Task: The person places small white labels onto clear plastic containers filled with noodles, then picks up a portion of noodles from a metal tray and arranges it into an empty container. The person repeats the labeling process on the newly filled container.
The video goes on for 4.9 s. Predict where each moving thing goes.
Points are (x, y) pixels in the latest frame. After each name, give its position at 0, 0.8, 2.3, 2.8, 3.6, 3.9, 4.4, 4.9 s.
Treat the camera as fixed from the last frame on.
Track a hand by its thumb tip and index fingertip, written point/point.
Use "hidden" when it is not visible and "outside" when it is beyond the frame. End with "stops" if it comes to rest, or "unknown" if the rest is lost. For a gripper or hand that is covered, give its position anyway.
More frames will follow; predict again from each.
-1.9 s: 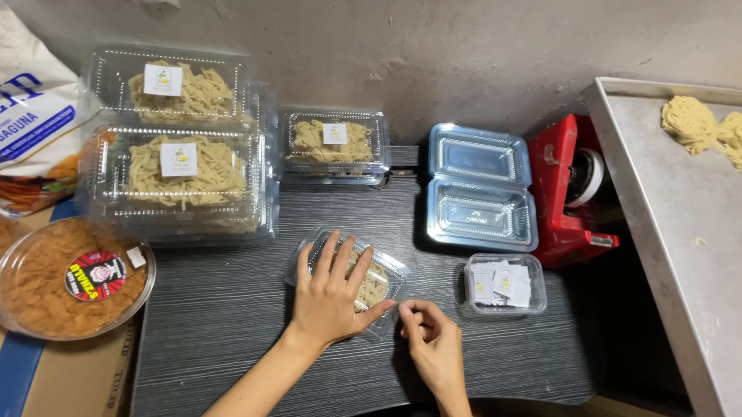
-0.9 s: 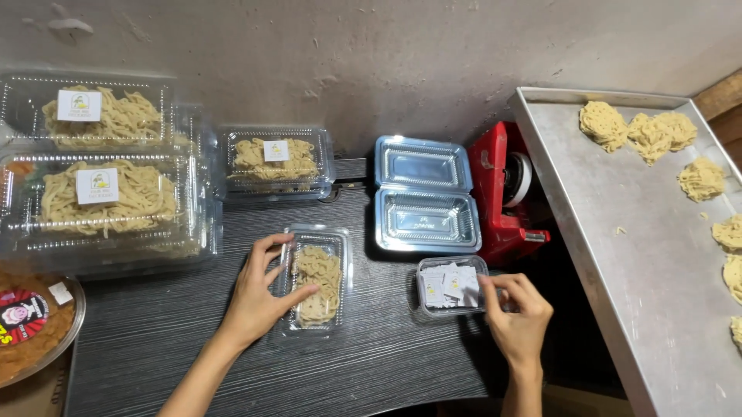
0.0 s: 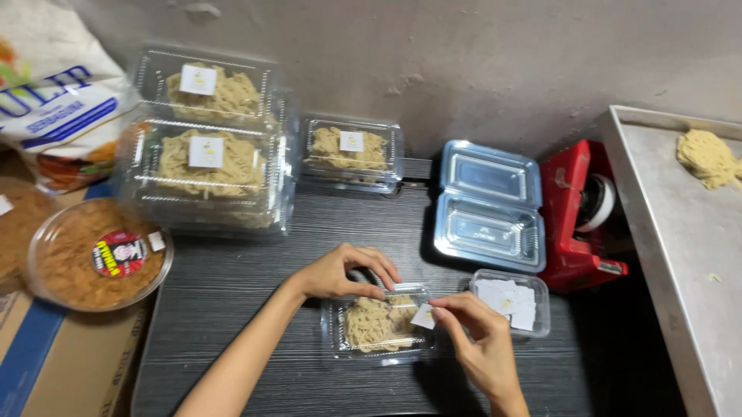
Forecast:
small white label with yellow logo: (424, 316) (379, 319) (387, 318) stops
left hand: (384, 299)/(390, 291) (371, 313)/(380, 288) (381, 312)/(391, 307) stops
right hand: (436, 310)/(428, 303) (520, 287)/(522, 288) (609, 261)/(613, 253) (607, 276)/(607, 288) (604, 277)/(607, 302) (606, 277)/(603, 302) (602, 277)/(601, 298) (600, 270)/(594, 272)

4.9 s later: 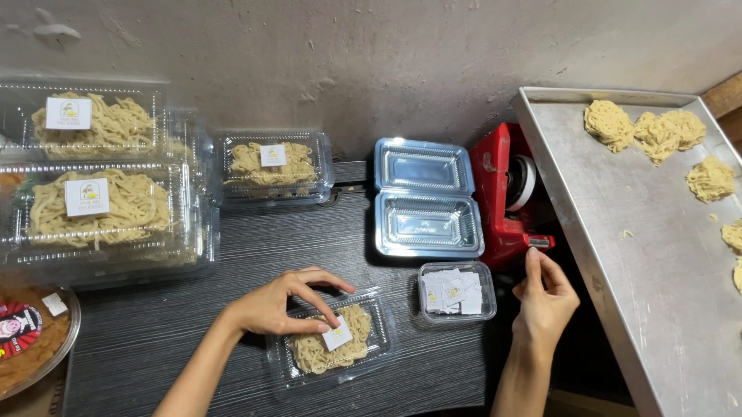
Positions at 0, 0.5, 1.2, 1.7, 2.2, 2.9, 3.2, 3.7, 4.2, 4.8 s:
small white label with yellow logo: (336, 334) (335, 334) (334, 336) (317, 328) (311, 292) (307, 264) (300, 257) (305, 265) stops
left hand: (329, 330)/(337, 327) (327, 331)/(335, 327) (327, 338)/(330, 328) (319, 328)/(336, 285) (294, 275)/(309, 263) (309, 269)/(305, 248) (303, 258)/(311, 242) (309, 266)/(308, 253) (310, 269)/(309, 256) (310, 272)/(308, 258)
right hand: (533, 249)/(530, 251) (537, 249)/(535, 258) (413, 318)/(406, 319) (327, 323)/(338, 271) (307, 295)/(328, 237) (323, 268)/(335, 240) (327, 263)/(325, 261) (322, 275)/(320, 275) stops

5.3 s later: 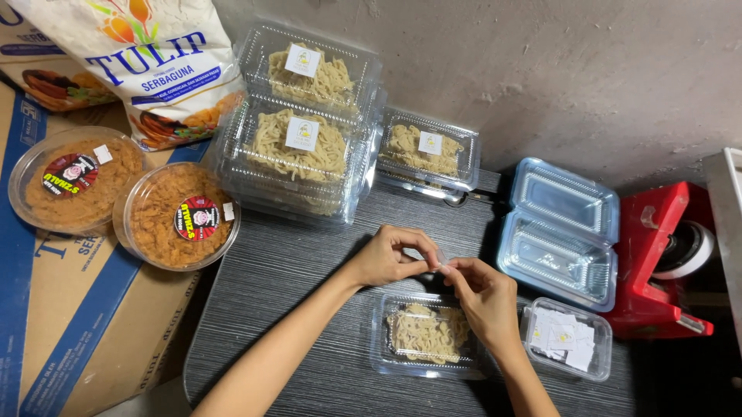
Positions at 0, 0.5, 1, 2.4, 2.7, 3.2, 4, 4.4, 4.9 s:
left hand: (434, 268)/(435, 268) (432, 269)/(433, 268) (438, 262)/(444, 250) (438, 262)/(448, 256) stops
right hand: (443, 270)/(441, 271) (442, 272)/(461, 233) (448, 267)/(461, 233) (701, 323)/(691, 318) (690, 310)/(687, 326) (688, 309)/(687, 320) (703, 319)/(703, 317) (692, 331)/(697, 335) (686, 331)/(692, 349)

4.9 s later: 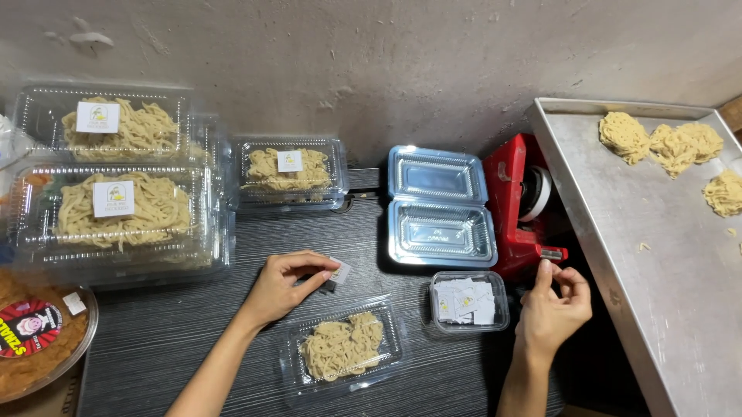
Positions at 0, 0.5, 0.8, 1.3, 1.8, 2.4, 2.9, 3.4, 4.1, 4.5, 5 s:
small white label with yellow logo: (339, 271) (337, 271) (334, 271) (325, 272) (325, 273) (325, 276) (326, 275) (326, 276) (326, 277) (326, 281) (323, 288)
right hand: (549, 261)/(557, 274) (538, 285)/(554, 274) (478, 290)/(480, 280) (353, 275)/(351, 273) (342, 273)/(340, 266) (339, 275)/(339, 268) (340, 276)/(338, 270) (341, 273)/(341, 268) (340, 274)/(338, 268) (336, 279)/(342, 265) (330, 284)/(330, 256)

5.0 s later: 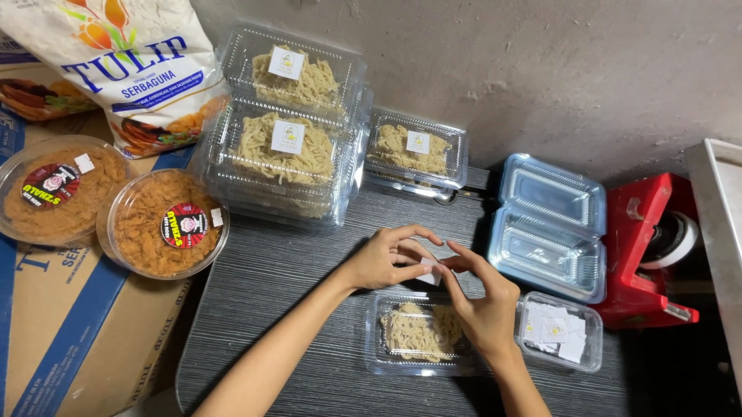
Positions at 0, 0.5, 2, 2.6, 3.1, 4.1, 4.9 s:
small white label with yellow logo: (430, 271) (444, 312) (430, 330) stops
left hand: (432, 270)/(443, 246) (423, 249)/(435, 239) (419, 344)/(421, 336) stops
right hand: (440, 269)/(451, 243) (453, 318)/(461, 285) (451, 342)/(436, 315) (461, 343)/(436, 301) (463, 355)/(436, 310) (464, 377)/(436, 339) (464, 379)/(438, 342)

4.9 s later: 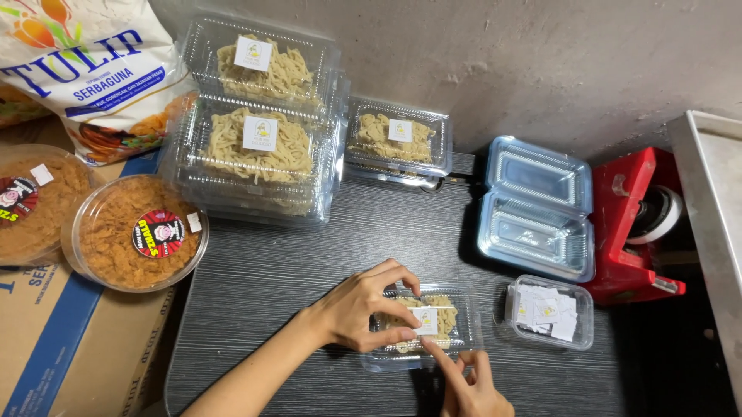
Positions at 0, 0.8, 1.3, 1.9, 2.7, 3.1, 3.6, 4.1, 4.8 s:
small clear plastic container of noodles: (420, 326) (420, 326) (420, 326) (420, 326) (420, 326) (420, 326) (420, 326) (418, 329) (461, 238)
small white label with yellow logo: (424, 321) (424, 322) (425, 322) (423, 324) (421, 324) (423, 325) (423, 325) (424, 325) (467, 238)
left hand: (411, 334)/(414, 330) (410, 330)/(407, 328) (409, 334)/(404, 327) (410, 331)/(405, 328) (408, 334)/(402, 330) (409, 334)/(403, 330) (409, 334)/(405, 329) (408, 330)/(403, 328) (350, 267)/(381, 230)
right hand: (457, 367)/(428, 333) (455, 368)/(429, 316) (453, 342)/(430, 309) (454, 343)/(431, 305) (449, 338)/(430, 311) (451, 337)/(431, 305) (452, 345)/(428, 296) (441, 327)/(471, 324) (508, 235)/(502, 236)

